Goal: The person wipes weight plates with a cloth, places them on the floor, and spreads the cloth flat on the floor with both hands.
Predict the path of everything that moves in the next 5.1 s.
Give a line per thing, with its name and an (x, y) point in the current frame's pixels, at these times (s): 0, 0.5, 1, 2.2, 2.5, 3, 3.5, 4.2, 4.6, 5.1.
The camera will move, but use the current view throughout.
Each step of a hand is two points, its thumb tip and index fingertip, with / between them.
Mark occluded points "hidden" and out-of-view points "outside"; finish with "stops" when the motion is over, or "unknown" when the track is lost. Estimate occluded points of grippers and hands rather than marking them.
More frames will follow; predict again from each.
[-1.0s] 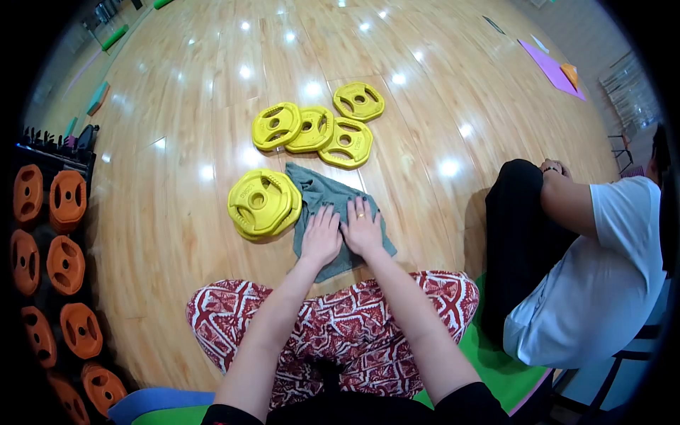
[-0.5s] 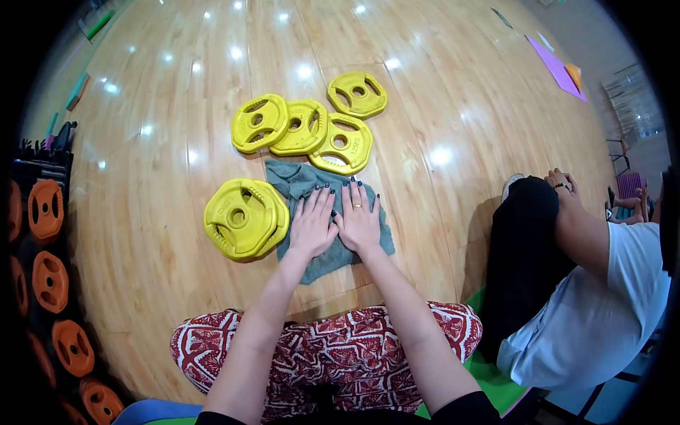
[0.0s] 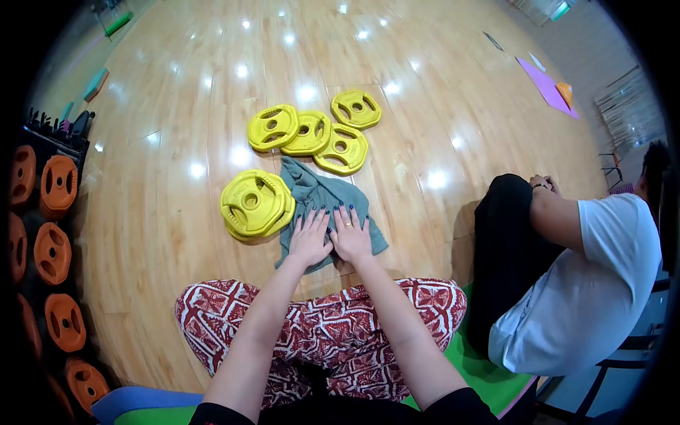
left hand: (329, 242)/(326, 214) (329, 264)/(325, 239) (334, 231)/(332, 211) (332, 253)/(329, 231) (328, 259)/(325, 240) (334, 224)/(332, 204) (341, 187)/(337, 169) (333, 249)/(328, 228) (332, 258)/(327, 236) (333, 217)/(333, 196)
right hand: (333, 233)/(339, 211) (331, 257)/(335, 236) (334, 222)/(345, 205) (330, 243)/(345, 225) (326, 252)/(344, 236) (334, 218)/(352, 203) (342, 184)/(357, 167) (333, 243)/(351, 225) (331, 242)/(347, 222) (333, 206)/(349, 193)

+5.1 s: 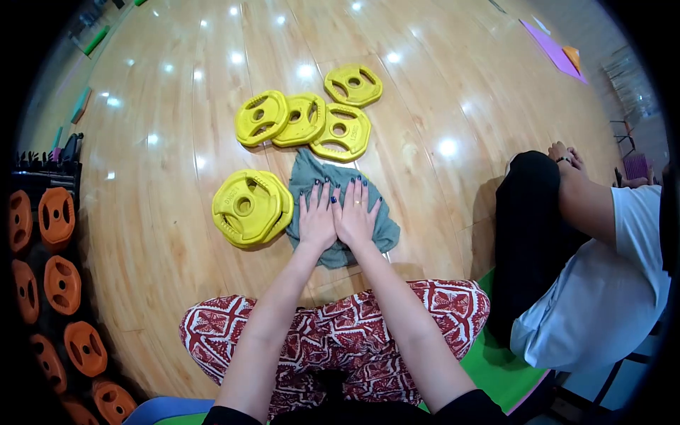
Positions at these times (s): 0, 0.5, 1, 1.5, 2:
gray-green cloth: (339, 208) (340, 208) (338, 213) (335, 224) (338, 224)
left hand: (338, 213)/(335, 189) (343, 186)/(341, 165) (344, 240)/(340, 213) (334, 256)/(327, 231) (332, 213)/(325, 191)
right hand: (336, 200)/(353, 182) (343, 176)/(358, 158) (338, 227)/(356, 204) (338, 245)/(356, 219) (335, 208)/(350, 184)

